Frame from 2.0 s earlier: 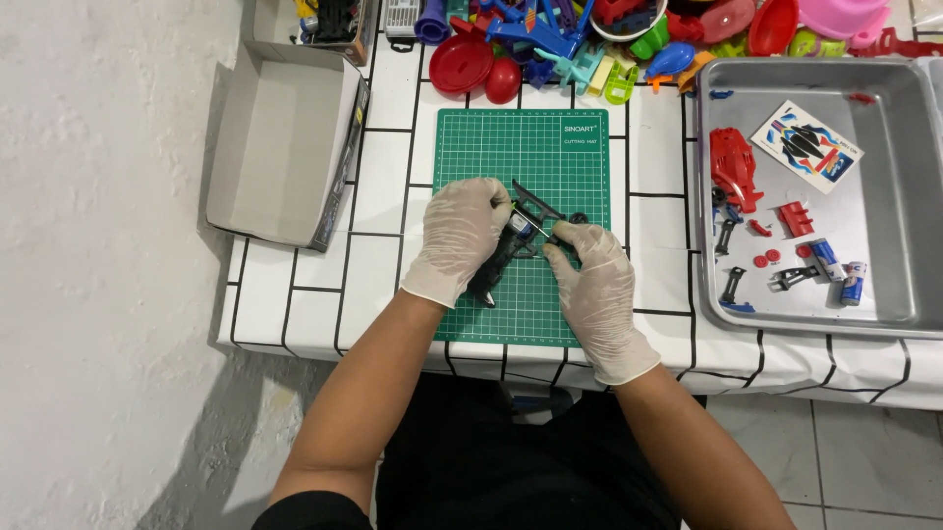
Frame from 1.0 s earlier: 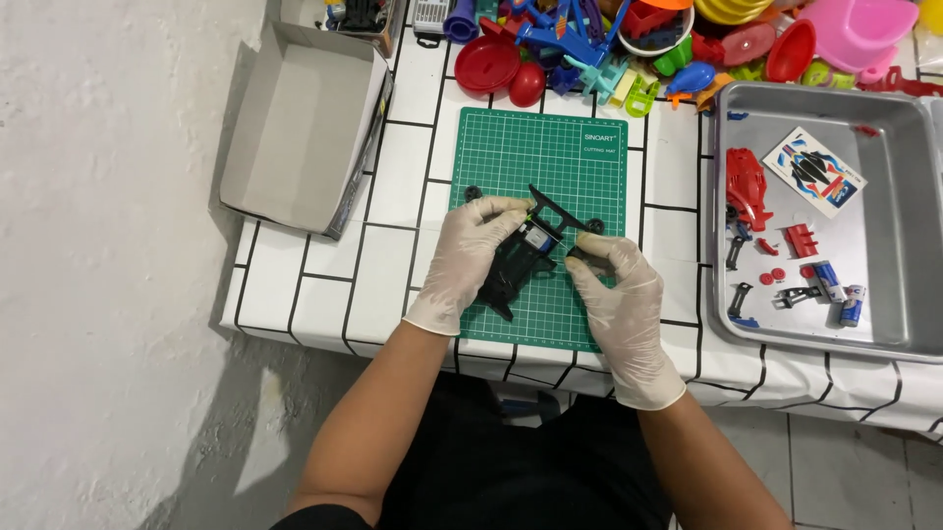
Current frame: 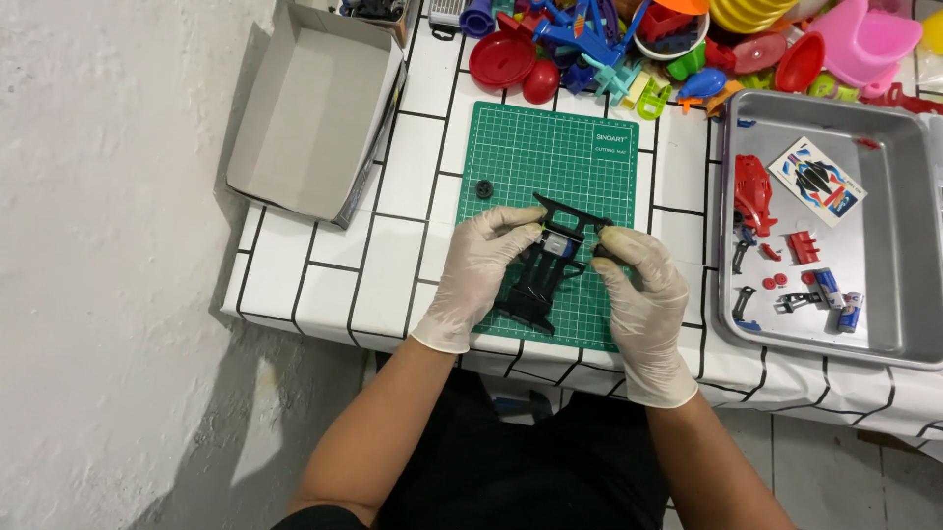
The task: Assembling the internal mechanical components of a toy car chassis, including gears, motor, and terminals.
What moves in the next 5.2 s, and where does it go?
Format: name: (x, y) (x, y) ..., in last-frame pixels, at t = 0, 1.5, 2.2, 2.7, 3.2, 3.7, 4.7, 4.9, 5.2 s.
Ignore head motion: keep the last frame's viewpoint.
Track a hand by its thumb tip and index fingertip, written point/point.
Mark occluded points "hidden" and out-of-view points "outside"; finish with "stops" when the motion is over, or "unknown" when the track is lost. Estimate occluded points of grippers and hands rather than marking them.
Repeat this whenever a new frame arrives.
black toy car chassis: (545, 269) (562, 287) (530, 290) (541, 172) (513, 117) (540, 147) (550, 144) stops
metal axle with black wheel: (598, 252) (605, 266) (571, 316) (531, 232) (494, 160) (522, 189) (532, 184) stops
small black wheel: (606, 225) (606, 225) (606, 225) (606, 225) (606, 225) (601, 176) (586, 179) stops
small green gear: (542, 228) (561, 251) (578, 274) (575, 213) (538, 145) (562, 179) stops
left hand: (548, 226)/(542, 207) (564, 254)/(555, 231) (585, 263)/(580, 233) (483, 182)/(543, 154) (510, 89)/(537, 81) (541, 127)/(572, 121) (555, 128)/(582, 117) (559, 129)/(582, 118) (566, 133)/(581, 121)
right hand: (593, 260)/(610, 236) (601, 276)/(617, 248) (584, 277)/(588, 273) (564, 237)/(577, 226) (618, 193)/(603, 174) (591, 190)/(598, 160) (588, 180)/(587, 160) (587, 181)/(585, 162) (586, 183)/(586, 169)

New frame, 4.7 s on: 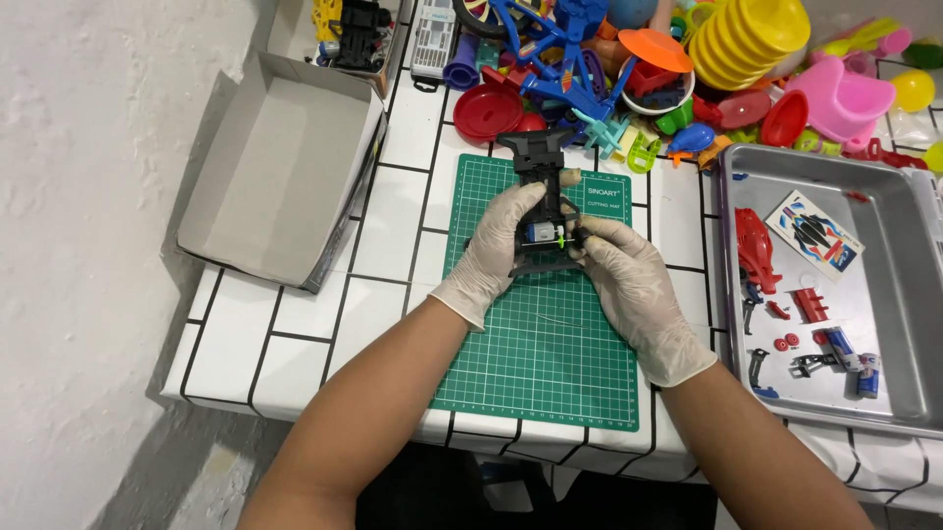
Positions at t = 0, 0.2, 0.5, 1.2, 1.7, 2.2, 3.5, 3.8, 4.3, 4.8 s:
left hand: (548, 187)/(576, 175) (552, 188)/(576, 176) (560, 192)/(574, 179) (569, 196)/(580, 187) (574, 199)/(583, 188) (557, 174)/(571, 173) (543, 178)/(552, 174) (543, 177)/(552, 173) (536, 175)/(546, 169) (539, 178)/(551, 175)
right hand: (583, 240)/(580, 219) (582, 241)/(578, 221) (581, 243)/(580, 228) (576, 249)/(579, 232) (576, 249)/(579, 233) (580, 238)/(579, 226) (580, 237)/(573, 227) (586, 231)/(574, 229) (588, 232)/(572, 238) (604, 228)/(586, 239)

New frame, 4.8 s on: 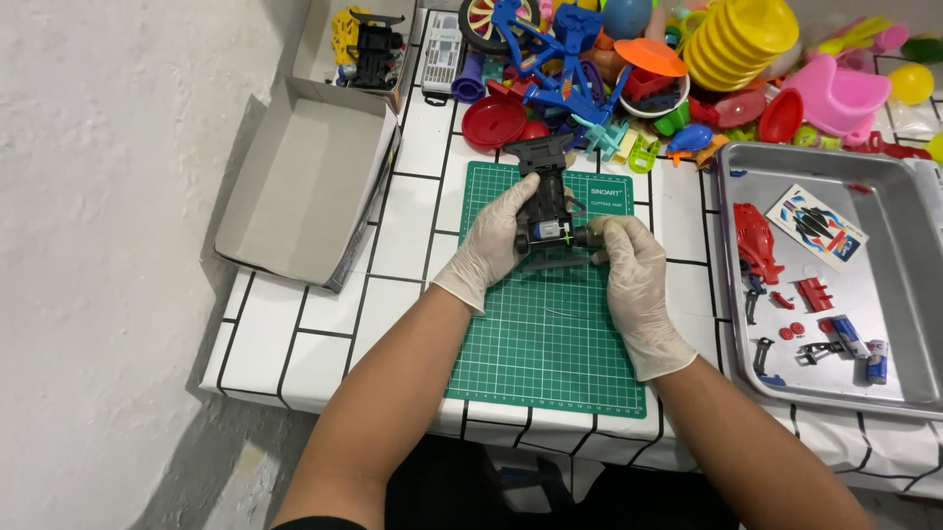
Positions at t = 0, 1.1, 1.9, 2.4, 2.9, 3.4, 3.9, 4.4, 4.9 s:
black toy car chassis: (547, 203) (496, 274) (534, 274) stops
metal axle with black wheel: (523, 243) hidden (508, 302) stops
small black wheel: (584, 236) (516, 314) (559, 306) stops
small black wheel: hidden hidden hidden (484, 219) (540, 209) (543, 211) (544, 214) stops
thin metal axle: (566, 314) (577, 317) (588, 288) (573, 226) (557, 216) (558, 218) stops
small green gear: (567, 236) (504, 311) (547, 302) stops
left hand: (542, 176)/(555, 174) (511, 250)/(513, 260) (501, 260)/(497, 215) (491, 230)/(499, 210) (540, 211)/(555, 191) (546, 213)/(554, 195) (548, 212)/(557, 196) (550, 212)/(560, 199) (551, 219)/(559, 208)
right hand: (606, 222)/(589, 233) (574, 322)/(571, 317) (594, 306)/(591, 287) (588, 232)/(570, 219) (567, 224)/(559, 211) (568, 222)/(560, 214) (569, 225)/(563, 217) (568, 226)/(561, 217) (566, 227)/(561, 226)

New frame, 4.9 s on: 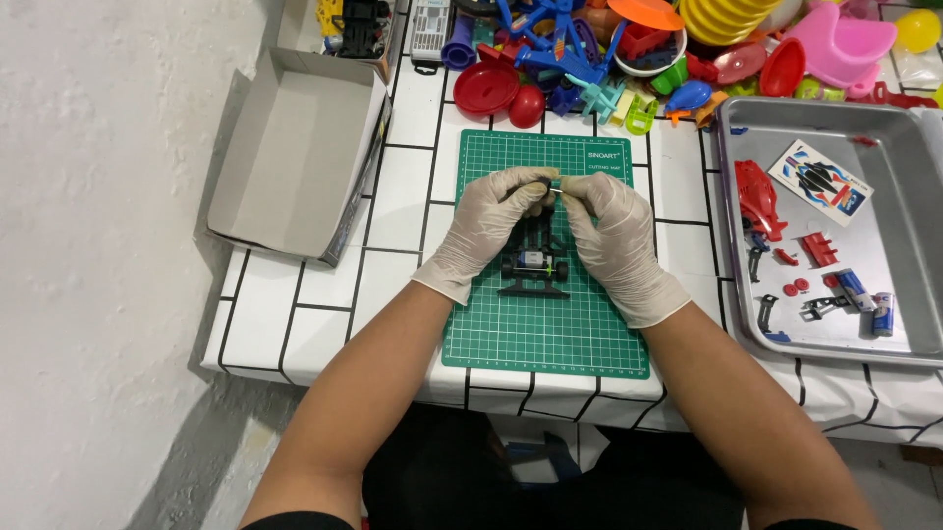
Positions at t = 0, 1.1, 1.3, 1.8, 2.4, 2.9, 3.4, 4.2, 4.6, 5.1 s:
small black wheel: (544, 185) (546, 198) (549, 196) (533, 179) (546, 183) (575, 183) (627, 202) (604, 209) (588, 205) (577, 207)
thin metal axle: (556, 190) (557, 202) (560, 200) (560, 183) (576, 174) (589, 166) (605, 202) (581, 207) (569, 205) (563, 208)
left hand: (550, 183)/(558, 171) (559, 200)/(561, 185) (559, 202)/(559, 183) (550, 189)/(544, 160) (545, 185)/(547, 162) (544, 189)/(552, 156) (533, 218)/(536, 175) (535, 226)/(542, 175) (537, 227)/(542, 162) (542, 227)/(543, 163)
right hand: (566, 191)/(561, 189) (566, 202)/(559, 198) (562, 199)/(560, 188) (584, 184)/(585, 171) (547, 204)/(555, 166) (566, 192)/(573, 172) (621, 211)/(605, 195) (601, 216)/(586, 197) (586, 210)/(581, 187) (574, 212)/(571, 190)

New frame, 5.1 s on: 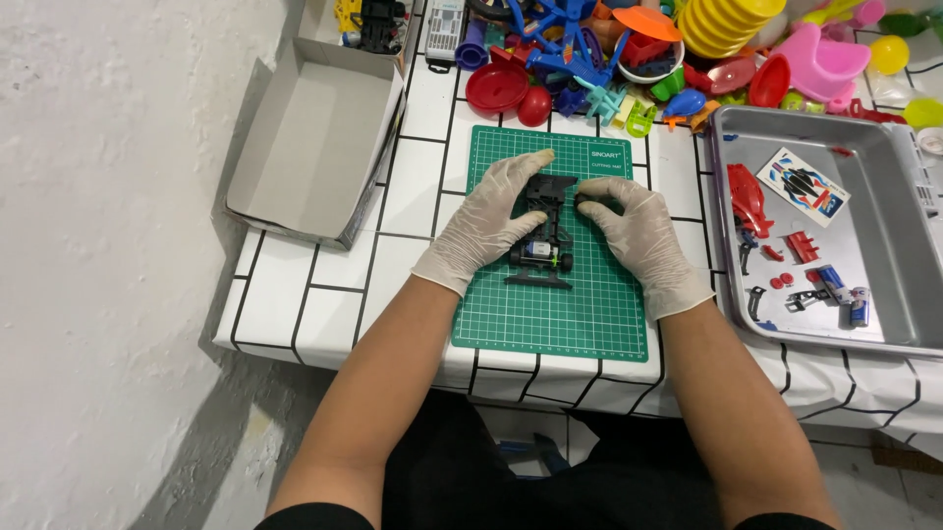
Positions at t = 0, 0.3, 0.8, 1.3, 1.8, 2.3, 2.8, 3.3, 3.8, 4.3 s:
black toy car chassis: (544, 230) (544, 231) (544, 231) (543, 229) (545, 212) (546, 209) (546, 207) (548, 209) (557, 204) (540, 201)
small black wheel: (566, 262) (566, 263) (565, 264) (563, 263) (557, 254) (558, 250) (558, 248) (559, 252) (584, 233) hidden
small black wheel: (582, 200) (582, 200) (583, 198) (583, 198) (587, 188) (590, 185) (589, 184) (587, 183) (581, 164) hidden
thin metal axle: (569, 200) (568, 200) (572, 199) (571, 197) (578, 187) (581, 184) hidden hidden hidden hidden
small green gear: (556, 259) (556, 260) (554, 260) (552, 258) (550, 249) (548, 245) (549, 243) (549, 247) (574, 237) hidden
left hand: (550, 217)/(553, 155) (551, 218)/(553, 155) (555, 216)/(554, 150) (556, 215)/(554, 148) (550, 189)/(523, 125) (559, 190)/(549, 166) (557, 191)/(546, 165) (556, 190)/(547, 165) (564, 196)/(545, 163) (540, 162)/(552, 176)
right hand: (579, 204)/(577, 184) (579, 204)/(577, 183) (581, 202)/(580, 184) (581, 200)/(582, 181) (586, 191)/(588, 172) (589, 189)/(593, 171) (593, 189)/(594, 172) (591, 183)/(595, 176) (563, 201)/(583, 159) (572, 200)/(569, 167)

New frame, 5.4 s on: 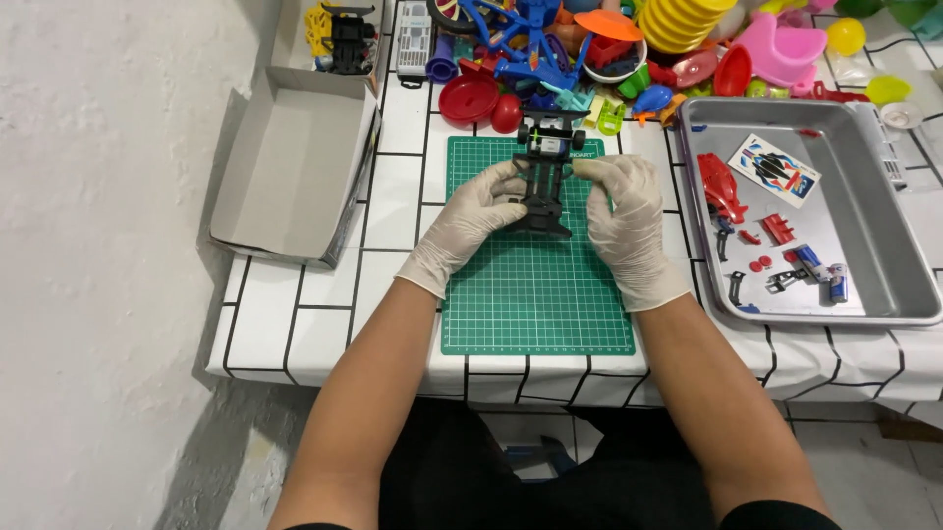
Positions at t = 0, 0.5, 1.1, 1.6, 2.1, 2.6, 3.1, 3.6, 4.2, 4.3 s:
black toy car chassis: (544, 177) (529, 165) (540, 171) (533, 169) (521, 158) (524, 159) (523, 158) (524, 160) stops
metal axle with black wheel: (526, 135) (498, 133) (512, 140) (507, 135) (490, 127) (495, 126) (495, 124) (495, 126) stops
small black wheel: (578, 140) (552, 123) (567, 131) (559, 130) (544, 118) (549, 118) (550, 118) (551, 121) stops
small black wheel: hidden hidden (714, 204) (696, 170) (563, 188) (562, 189) (560, 189) (560, 192) stops
small green gear: (535, 137) (509, 134) (521, 139) (516, 136) (501, 126) (507, 125) (506, 123) (507, 125) stops
left hand: (535, 213)/(530, 162) (532, 202)/(523, 153) (547, 211)/(540, 157) (539, 203)/(533, 153) (539, 189)/(521, 147) stops
right hand: (601, 175)/(576, 169) (577, 196)/(563, 184) (719, 216)/(711, 197) (687, 180)/(707, 146) (571, 185)/(563, 167) (564, 187)/(557, 170) (564, 187)/(556, 172) (558, 195)/(558, 179) stops

